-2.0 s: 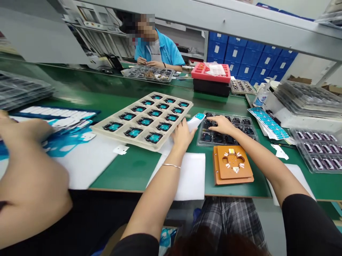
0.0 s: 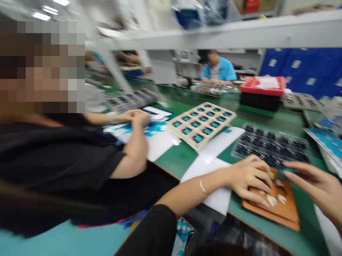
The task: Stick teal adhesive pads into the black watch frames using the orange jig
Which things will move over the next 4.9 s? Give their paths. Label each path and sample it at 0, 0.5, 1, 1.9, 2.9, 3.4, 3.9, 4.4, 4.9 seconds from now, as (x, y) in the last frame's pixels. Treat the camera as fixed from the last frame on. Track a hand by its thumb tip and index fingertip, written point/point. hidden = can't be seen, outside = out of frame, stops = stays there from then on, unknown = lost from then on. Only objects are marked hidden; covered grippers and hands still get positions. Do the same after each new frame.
teal adhesive pad: (283, 173) (277, 174) (272, 185) (276, 187) (274, 192) (272, 188) stops
black watch frame: (258, 142) (258, 142) (258, 142) (258, 142) (272, 155) (283, 166) (287, 178) (284, 181) (281, 179)
left hand: (267, 206)/(270, 199) (256, 171)/(260, 177) (261, 185)/(262, 184) (267, 213)/(274, 197) (270, 208)/(275, 197) (267, 213)/(272, 194) (264, 210)/(274, 194) (265, 208)/(274, 194) (267, 190)/(270, 187)
right hand: (283, 174)/(282, 169) (282, 177)/(283, 171) (267, 177)/(267, 176) (285, 163)/(288, 167) unknown

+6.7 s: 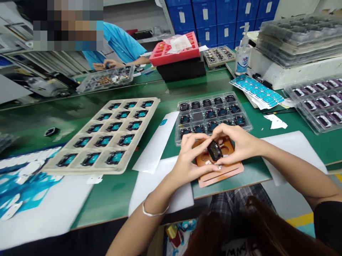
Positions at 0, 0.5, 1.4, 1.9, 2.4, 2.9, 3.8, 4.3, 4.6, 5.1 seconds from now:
teal adhesive pad: (215, 153) (215, 150) (211, 153) (213, 151) (209, 152) (204, 154) (207, 158) (209, 160) (205, 163) hidden
black watch frame: (215, 151) (215, 150) (211, 153) (213, 151) (209, 152) (203, 155) (208, 161) (208, 161) (204, 163) (205, 163)
left hand: (219, 168)/(216, 138) (213, 165)/(211, 138) (212, 161)/(218, 155) (206, 158)/(214, 161) (207, 163)/(205, 145) (202, 164)/(196, 153) (206, 169)/(207, 167) (208, 172)/(205, 163) (204, 181)/(198, 153) (203, 179)/(201, 157)
right hand: (218, 163)/(213, 142) (224, 164)/(211, 140) (221, 173)/(208, 144) (226, 168)/(210, 143) (219, 153)/(204, 142) (212, 157)/(198, 139) (210, 154)/(200, 146) (211, 149)/(202, 148) (214, 159)/(206, 151) (215, 170)/(210, 155)

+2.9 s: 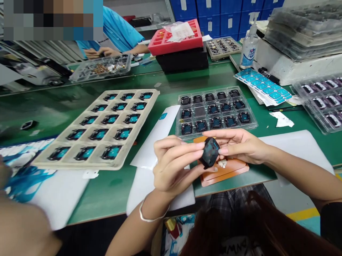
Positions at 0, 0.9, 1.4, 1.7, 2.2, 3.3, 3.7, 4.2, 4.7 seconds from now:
teal adhesive pad: (210, 152) (213, 156) (215, 159) (212, 163) hidden (218, 146) (211, 149) (212, 152) (215, 155)
black watch frame: (209, 153) (214, 160) (215, 160) (211, 162) (211, 163) (218, 145) (211, 149) (212, 152) (215, 155)
left hand: (207, 162)/(202, 152) (213, 169)/(213, 167) (214, 172)/(212, 162) (211, 182)/(206, 152) (209, 180)/(210, 157) (222, 164)/(217, 142) (223, 169)/(210, 139) (214, 171)/(212, 138) (220, 174)/(209, 151)
right hand: (219, 155)/(204, 136) (217, 152)/(205, 143) (218, 147)/(208, 145) (221, 158)/(213, 149) (221, 170)/(217, 153) (222, 149)/(222, 138) (216, 147)/(209, 137) (219, 147)/(216, 143) (216, 149)/(221, 147)

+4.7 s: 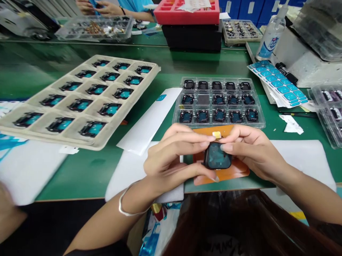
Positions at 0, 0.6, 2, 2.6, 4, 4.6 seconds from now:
black watch frame: (217, 156) (219, 161) (219, 158) (216, 156) (220, 152) (233, 120)
left hand: (220, 179)/(212, 149) (221, 181)/(211, 162) (220, 179)/(212, 154) (216, 180)/(209, 151) (214, 164)/(207, 151) (189, 116)/(190, 101)
right hand: (220, 148)/(226, 147) (218, 152)/(230, 152) (219, 179)/(226, 151) (221, 152)/(220, 146) (230, 160)/(214, 143) (230, 126)/(225, 114)

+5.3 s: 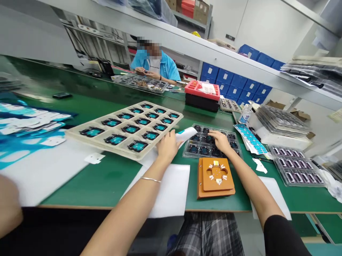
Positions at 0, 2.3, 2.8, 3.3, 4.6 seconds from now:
teal adhesive pad: (181, 132) (245, 169) (217, 165) (215, 166) (212, 168)
right hand: (210, 135)/(207, 134) (249, 179)/(247, 171) (223, 166)/(218, 169) (219, 171)/(215, 170) (229, 137)/(227, 136)

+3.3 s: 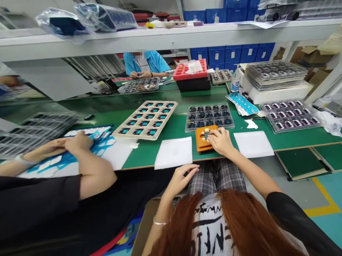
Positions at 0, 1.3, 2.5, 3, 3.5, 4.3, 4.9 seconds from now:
black watch frame: (224, 107) (222, 108) (209, 123) (209, 121) (213, 115) (209, 127) (210, 129)
left hand: (195, 169)/(198, 167) (200, 122)/(201, 119) (201, 120)/(202, 119) (206, 131)/(206, 128) (206, 127)/(206, 126) (204, 122)/(203, 125) (203, 122)/(204, 123)
right hand: (206, 139)/(206, 139) (221, 111)/(219, 110) (210, 128)/(213, 128) (209, 127)/(207, 120) (213, 117)/(210, 115) (207, 132)/(210, 124) (213, 133)/(211, 128)

